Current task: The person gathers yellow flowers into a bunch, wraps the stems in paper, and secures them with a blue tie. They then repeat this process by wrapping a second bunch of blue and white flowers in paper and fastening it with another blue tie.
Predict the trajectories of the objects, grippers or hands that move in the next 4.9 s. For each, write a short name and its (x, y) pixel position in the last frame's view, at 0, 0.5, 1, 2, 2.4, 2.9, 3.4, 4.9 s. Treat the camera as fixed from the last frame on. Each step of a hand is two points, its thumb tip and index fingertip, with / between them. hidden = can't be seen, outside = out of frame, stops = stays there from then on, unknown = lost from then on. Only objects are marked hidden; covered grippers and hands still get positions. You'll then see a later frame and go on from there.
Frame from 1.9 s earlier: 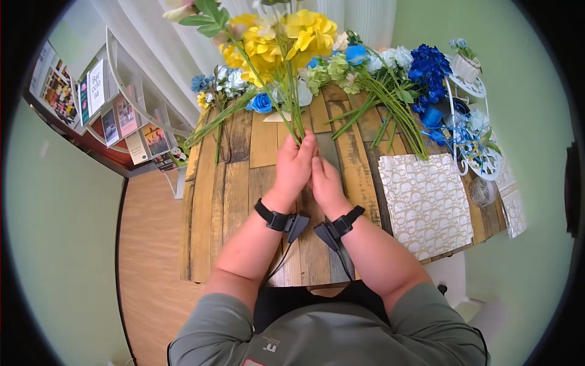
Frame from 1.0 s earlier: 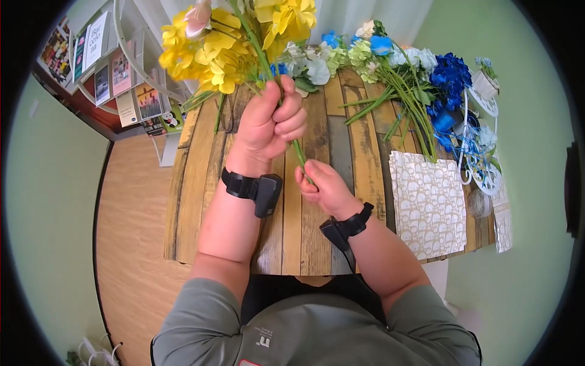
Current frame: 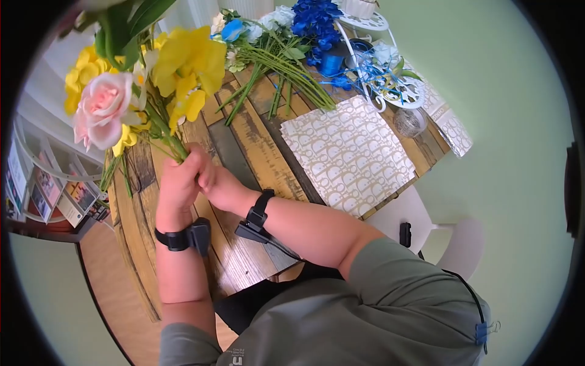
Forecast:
bunch of yellow and pink flowers: (146, 96) (127, 97) (102, 118) (91, 131) (92, 128) (75, 141) (50, 172) (124, 129)
white patterned wrapping paper with tan back: (349, 157) (349, 157) (349, 157) (346, 160) (347, 156) (345, 160) (194, 232) (219, 247)
left hand: (197, 147)/(195, 164) (158, 138)/(180, 153) (124, 145)/(150, 141) (125, 142)/(134, 154) (128, 145)/(137, 157) (109, 151)/(117, 163) (76, 168)/(84, 178) (160, 139)/(165, 146)
right hand: (195, 183)/(191, 182) (189, 202)/(195, 204) (178, 204)/(185, 209) (296, 161)/(316, 143) (312, 157)/(323, 156) (325, 140)/(335, 142) (171, 196)/(168, 194) (195, 198)/(212, 198)

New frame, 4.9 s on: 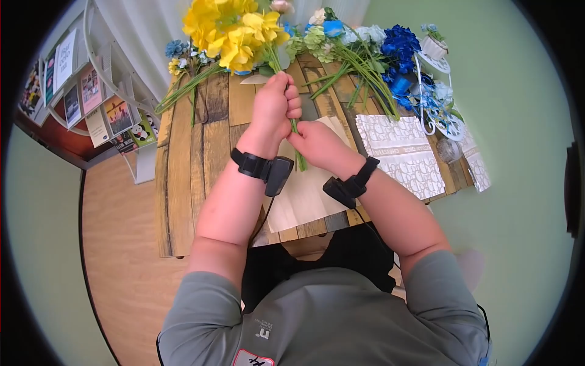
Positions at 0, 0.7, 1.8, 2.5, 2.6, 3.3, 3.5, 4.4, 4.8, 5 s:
bunch of yellow and pink flowers: (256, 50) (253, 70) (251, 82) (256, 79) stops
white patterned wrapping paper with tan back: (306, 183) (306, 183) (306, 183) (320, 174) (325, 176) (327, 182) (327, 184) (340, 184) (339, 181) (332, 177)
left hand: (286, 74)/(290, 81) (273, 97)/(276, 102) (247, 155)/(243, 167) (265, 155)/(251, 152) (266, 159)/(249, 157) (266, 169)/(252, 169) (262, 168)/(254, 165) (281, 154)/(280, 157) (288, 150)/(288, 155) (290, 154)/(289, 149)
right hand: (289, 136)/(301, 143) (280, 147)/(286, 151) (277, 145)/(286, 151) (276, 150)/(285, 142) (277, 150)/(285, 142) (286, 146)/(283, 148) (288, 150)/(285, 150) (286, 150)/(287, 151) (288, 147)/(286, 148) (296, 147)/(293, 148)

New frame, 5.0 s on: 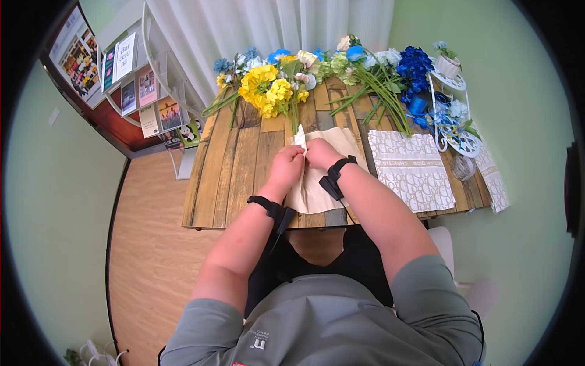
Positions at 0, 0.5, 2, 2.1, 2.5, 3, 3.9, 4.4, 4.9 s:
white patterned wrapping paper with tan back: (327, 171) (330, 171) (326, 168) (325, 169) (325, 168) (335, 167) stops
left hand: (301, 155)/(302, 152) (312, 161)/(310, 156) (338, 203)/(333, 189) (339, 205)/(334, 187) (340, 209)/(335, 185) (344, 248)/(353, 228) (296, 149)/(307, 142) (299, 148)/(304, 146) (304, 143)/(306, 141)
right hand: (310, 153)/(308, 154) (304, 145)/(302, 149) (309, 146)/(314, 144) (311, 143)/(316, 142) (302, 147)/(308, 151) (298, 152)/(301, 154) (305, 157)/(305, 154) (308, 168)/(309, 162) (310, 169)/(311, 162)

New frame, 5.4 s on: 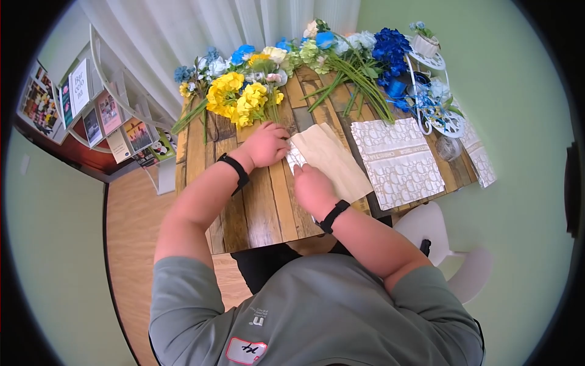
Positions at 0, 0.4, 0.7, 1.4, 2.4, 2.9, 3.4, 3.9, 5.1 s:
white patterned wrapping paper with tan back: (328, 169) (329, 169) (328, 168) (330, 165) (333, 160) (336, 167) (335, 167) (325, 174) (297, 183)
left hand: (283, 150)/(287, 148) (284, 154)/(289, 148) (284, 152)/(288, 146) (290, 161)/(296, 158) (292, 137)/(303, 134) (295, 155)/(305, 153) (298, 161)/(301, 160) (294, 158)/(300, 158) (281, 153)/(281, 143)
right hand: (301, 181)/(300, 174) (300, 180)/(300, 176) (301, 178)/(302, 176) (302, 168)/(302, 169) (347, 133)/(349, 149) (346, 141)/(339, 142) (341, 146)/(341, 147) (313, 161)/(317, 159) (284, 187)/(288, 186)

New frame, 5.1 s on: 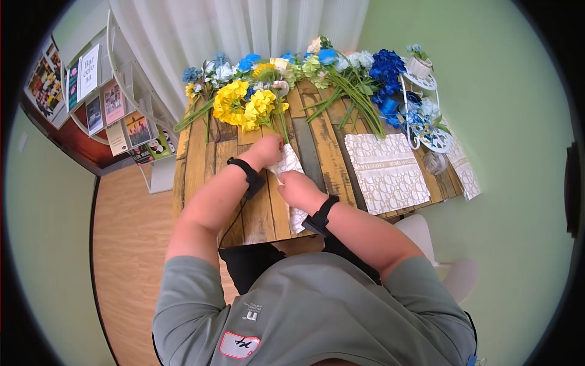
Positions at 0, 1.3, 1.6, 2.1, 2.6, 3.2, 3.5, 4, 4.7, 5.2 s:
bunch of yellow and pink flowers: (261, 106) (261, 103) (264, 98) (253, 37) (208, 31) (214, 40) (169, 81) (221, 42) (240, 44) (231, 60)
white patterned wrapping paper with tan back: (292, 186) (292, 186) (290, 178) (296, 149) (296, 123) (290, 118) (275, 110) (296, 129) (297, 139) (281, 160)
left hand: (279, 157)/(280, 148) (281, 156)/(274, 148) (277, 141)/(270, 137) (299, 106)/(299, 106) (269, 89)/(275, 86) (257, 86)/(262, 87) (245, 89)/(250, 85) (270, 92)/(275, 88) (280, 94)/(286, 89) (259, 93)/(271, 97)
right hand: (281, 188)/(285, 187) (288, 157)/(288, 161) (289, 144)/(290, 146) (293, 127)/(297, 119) (329, 118)/(329, 105) (319, 121)/(319, 123) (302, 145)/(303, 142) (320, 114)/(313, 116) (286, 145)/(282, 137) (294, 147)/(282, 165)

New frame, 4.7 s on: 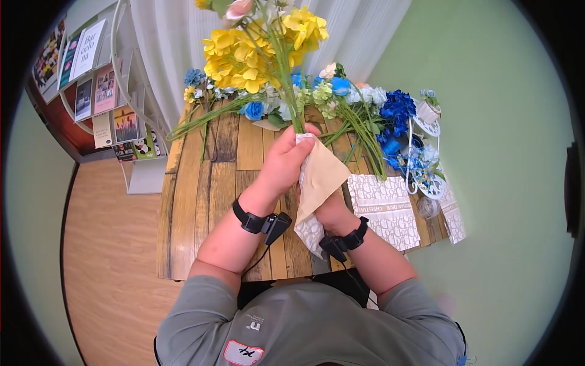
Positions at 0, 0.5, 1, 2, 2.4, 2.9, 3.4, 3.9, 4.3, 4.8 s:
bunch of yellow and pink flowers: (272, 62) (263, 83) (265, 82) (265, 73) (272, 75) (258, 81) (249, 78) (278, 84) (255, 82) (255, 75)
white patterned wrapping paper with tan back: (317, 188) (305, 215) (309, 204) (301, 205) (311, 195) (301, 175) (309, 183) (310, 206) (303, 184) (310, 196)
left hand: (310, 136)/(317, 131) (292, 134)/(307, 143) (314, 137)/(320, 140) (298, 127)/(298, 132) (299, 129)/(301, 130) (293, 127)/(295, 126) (287, 122)/(297, 123) (298, 128)/(300, 130) (290, 126)/(292, 130) (294, 123)/(302, 117)
right hand: (301, 188)/(297, 179) (316, 199)/(301, 217) (306, 187)/(300, 183) (294, 194)/(291, 183) (316, 179)/(306, 182) (300, 188)/(301, 172) (304, 191)/(301, 180) (299, 204)/(302, 185) (302, 194)/(306, 169) (306, 197)/(297, 187)

